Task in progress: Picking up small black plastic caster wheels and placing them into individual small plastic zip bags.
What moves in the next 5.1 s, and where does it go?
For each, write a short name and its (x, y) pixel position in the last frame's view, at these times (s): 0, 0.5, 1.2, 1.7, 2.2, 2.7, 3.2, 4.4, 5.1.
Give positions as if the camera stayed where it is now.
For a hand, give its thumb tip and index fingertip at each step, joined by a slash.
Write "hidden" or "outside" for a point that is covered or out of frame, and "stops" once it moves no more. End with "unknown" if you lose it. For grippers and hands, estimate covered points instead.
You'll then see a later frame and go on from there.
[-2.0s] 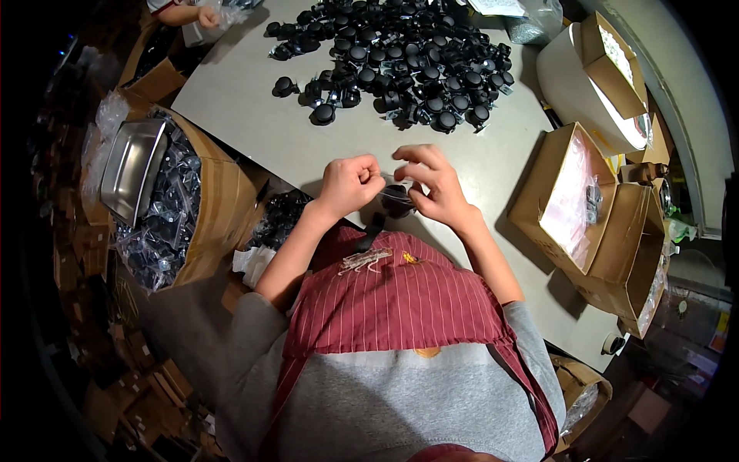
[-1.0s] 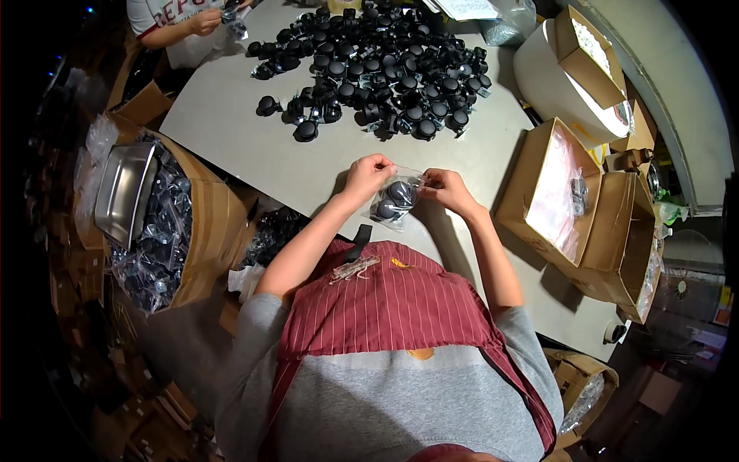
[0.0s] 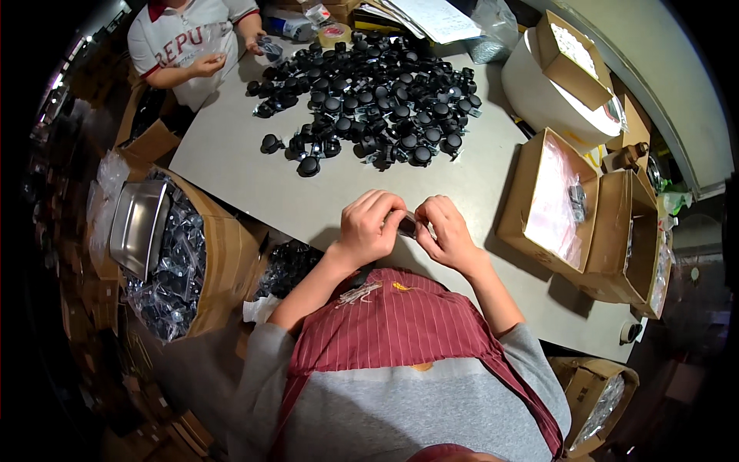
small clear zip bag: hidden hidden hidden hidden (412, 211) (405, 228) (405, 232) (343, 181) (368, 191)
black plastic caster wheel: hidden hidden hidden hidden hidden hidden hidden (422, 180) (424, 206)
black plastic caster wheel: hidden hidden hidden hidden hidden hidden hidden (425, 161) (430, 176)
left hand: (399, 211)/(398, 209) (398, 203)/(397, 203) (371, 206)/(373, 202) (386, 220)/(386, 210) (407, 204)/(419, 198) (386, 212)/(388, 200) (404, 217)/(407, 234) (355, 204)/(351, 192) (379, 218)/(378, 213)
right hand: (421, 225)/(423, 220) (444, 242)/(446, 238) (577, 214)/(582, 217) (551, 218)/(554, 209) (432, 214)/(435, 187) (417, 234)/(419, 238) (407, 230)/(415, 238) (419, 193)/(419, 169) (417, 216)/(428, 201)

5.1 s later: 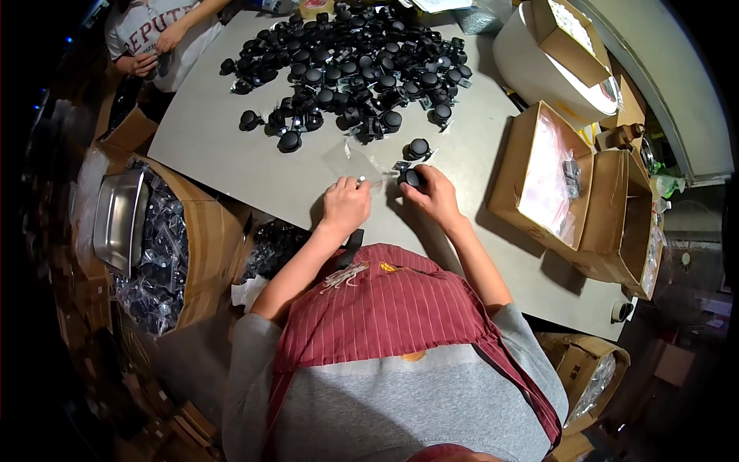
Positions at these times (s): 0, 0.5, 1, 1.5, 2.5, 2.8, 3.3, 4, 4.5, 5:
small clear zip bag: (352, 164) (345, 176) (340, 174) (335, 173) (348, 160) (346, 159) (351, 166) (347, 169) (357, 164) (360, 162)
black plastic caster wheel: (411, 179) (385, 200) (380, 195) (377, 193) (369, 183) (375, 183) (355, 165) (350, 165) (360, 159) (362, 153)
right hand: (404, 189)/(416, 173) (393, 214)/(385, 186) (383, 209)/(378, 183) (381, 206)/(374, 170) (371, 198)/(376, 172) (367, 194)/(379, 176) (364, 187)/(372, 185) (366, 185)/(347, 165) (376, 177)/(381, 162) (378, 179)/(383, 161)

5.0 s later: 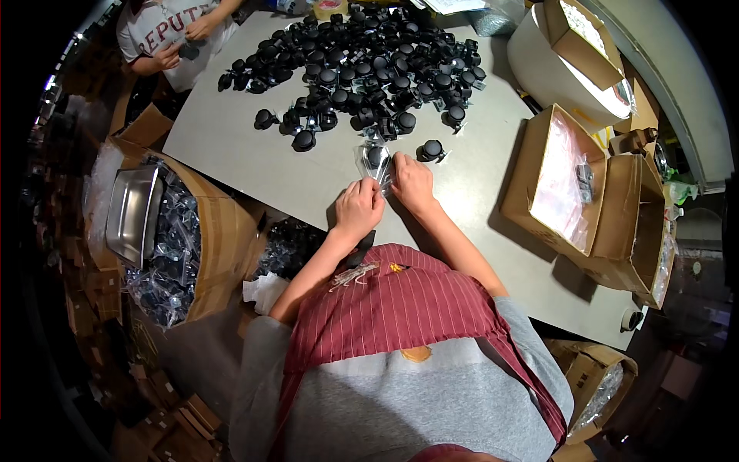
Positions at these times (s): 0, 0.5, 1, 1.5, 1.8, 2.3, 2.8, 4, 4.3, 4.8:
small clear zip bag: (373, 163) (373, 169) (374, 169) (376, 173) (376, 172) (376, 172) (369, 169) (384, 186) (377, 187) (390, 191)
black plastic caster wheel: (375, 155) (371, 160) (373, 163) (369, 167) (371, 167) (372, 163) (365, 161) (379, 193) stops
black plastic caster wheel: (431, 149) (425, 167) (399, 193) (389, 185) (392, 186) (386, 177) (377, 181) (389, 188) (392, 191) (398, 196)
left hand: (377, 195)/(375, 190) (370, 201)/(363, 197) (383, 199)/(379, 200) (386, 204)/(380, 204) (387, 204)/(380, 204) (388, 206)/(384, 205) (365, 188)/(359, 188) (374, 174)/(373, 171) (381, 181)/(377, 179) (371, 167)/(371, 167)
right hand: (391, 181)/(396, 163) (425, 181)/(428, 155) (400, 206)/(409, 184) (398, 201)/(404, 195) (399, 204)/(405, 201) (397, 208)/(388, 193) (404, 198)/(393, 187) (397, 184)/(399, 177) (391, 187)/(393, 179) (414, 202)/(420, 199)

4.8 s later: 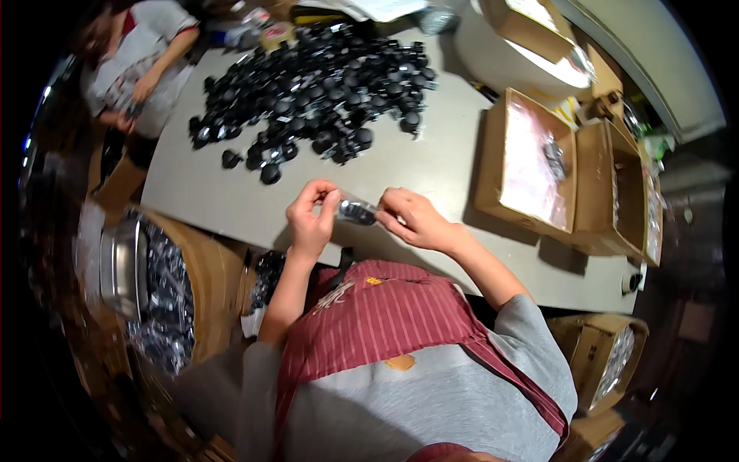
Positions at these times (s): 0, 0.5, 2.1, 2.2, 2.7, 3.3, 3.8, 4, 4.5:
small clear zip bag: (356, 210) (624, 157) hidden hidden hidden hidden hidden hidden hidden
black plastic caster wheel: (349, 211) (619, 153) hidden hidden hidden hidden hidden hidden hidden
black plastic caster wheel: (364, 214) (630, 159) hidden hidden hidden hidden hidden hidden hidden
small clear zip bag: hidden hidden (382, 212) (381, 225) (376, 233) (326, 199) (273, 173) (294, 188) (322, 202)
black plastic caster wheel: hidden hidden hidden hidden hidden hidden (357, 146) (386, 158) (364, 201)
left hand: (333, 191)/(334, 190) (319, 202)/(319, 197) (361, 204)/(369, 193) (345, 194)/(343, 181) (369, 214)/(371, 228) (347, 218)/(341, 208) (295, 202)/(291, 196) (305, 206)/(301, 201) (348, 220)/(345, 210)
right hand: (379, 216)/(385, 212) (612, 179)/(611, 172) (396, 216)/(394, 218) (388, 222)/(390, 226) (375, 222)/(382, 232) (370, 199)/(357, 188) (375, 169)/(361, 145) (395, 171)/(385, 154) (368, 215)/(369, 186)

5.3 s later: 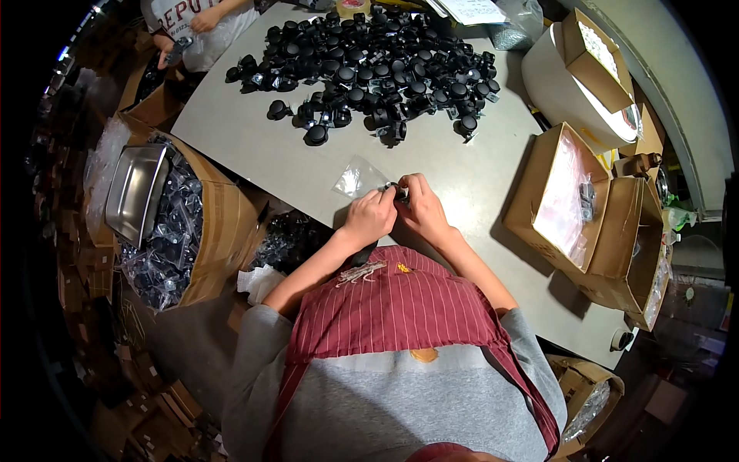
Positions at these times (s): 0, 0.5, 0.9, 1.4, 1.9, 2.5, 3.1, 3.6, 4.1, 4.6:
small clear zip bag: (361, 180) (368, 183) (364, 176) (364, 180) (360, 177) (363, 182) (357, 180) (359, 171) (380, 163) (377, 158)
black plastic caster wheel: (398, 193) (375, 179) (359, 166) (359, 166) (358, 166) (356, 169) (353, 167) (357, 159) (388, 153) (376, 145)
black plastic caster wheel: hidden (394, 133) (394, 133) (397, 172) (390, 199) (377, 194) (372, 194) (374, 190) (376, 175) (377, 170)
left hand: (390, 203)/(392, 187) (395, 210)/(400, 195) (369, 201)/(367, 184) (363, 207)/(357, 205) (378, 207)/(372, 205) (376, 213)/(374, 209) (374, 209)/(369, 201) (376, 201)/(367, 189) (367, 189)/(354, 189) (373, 194)/(370, 190)
right hand: (401, 204)/(401, 181) (394, 199)/(394, 184) (394, 170)/(397, 152) (403, 170)/(400, 162) (394, 200)/(400, 193) (387, 208)/(389, 185) (384, 193)/(383, 177) (387, 195)/(389, 190) (390, 197)/(400, 191) (391, 188)/(396, 175)

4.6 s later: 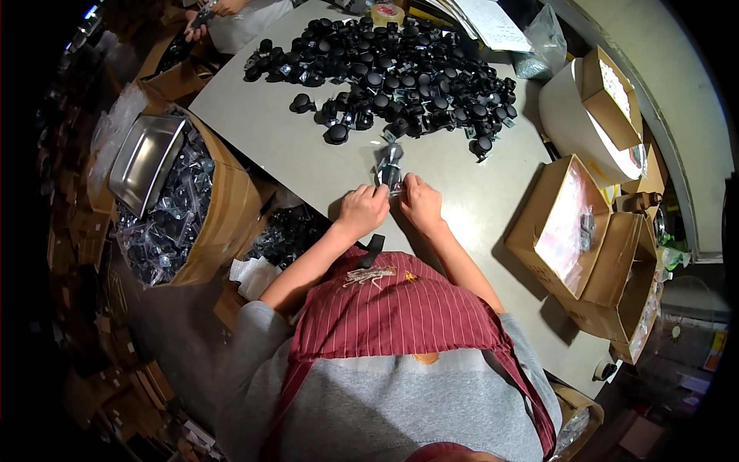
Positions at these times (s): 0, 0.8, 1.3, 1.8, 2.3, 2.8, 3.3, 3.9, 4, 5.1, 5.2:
small clear zip bag: (390, 165) (407, 215) (401, 208) (417, 214) (403, 221) (488, 227) (623, 287) hidden hidden hidden hidden
black plastic caster wheel: (393, 152) hidden hidden hidden hidden (491, 241) hidden hidden hidden hidden hidden
black plastic caster wheel: (389, 177) (407, 213) (407, 215) (407, 218) (407, 220) (510, 222) hidden hidden hidden hidden hidden
small clear zip bag: hidden hidden hidden hidden hidden hidden hidden (452, 201) (440, 195) (425, 225) (426, 222)
left hand: (383, 200)/(380, 195) (395, 203)/(397, 200) (409, 206)/(407, 199) (410, 205)/(407, 203) (402, 200)/(400, 199) (385, 181)/(387, 176) (387, 187)/(390, 185) (446, 206)/(453, 197) (445, 196)/(454, 192) (431, 214)/(422, 228) (428, 214)/(421, 227)
right hand: (401, 197)/(408, 184) (413, 229)/(421, 215) (418, 216)/(418, 206) (419, 213)/(422, 204) (420, 226)/(425, 218) (540, 237)/(534, 238) (558, 247)/(565, 251) (463, 236)/(467, 225) (449, 232)/(452, 214) (427, 218)/(430, 230) (431, 219)/(433, 231)

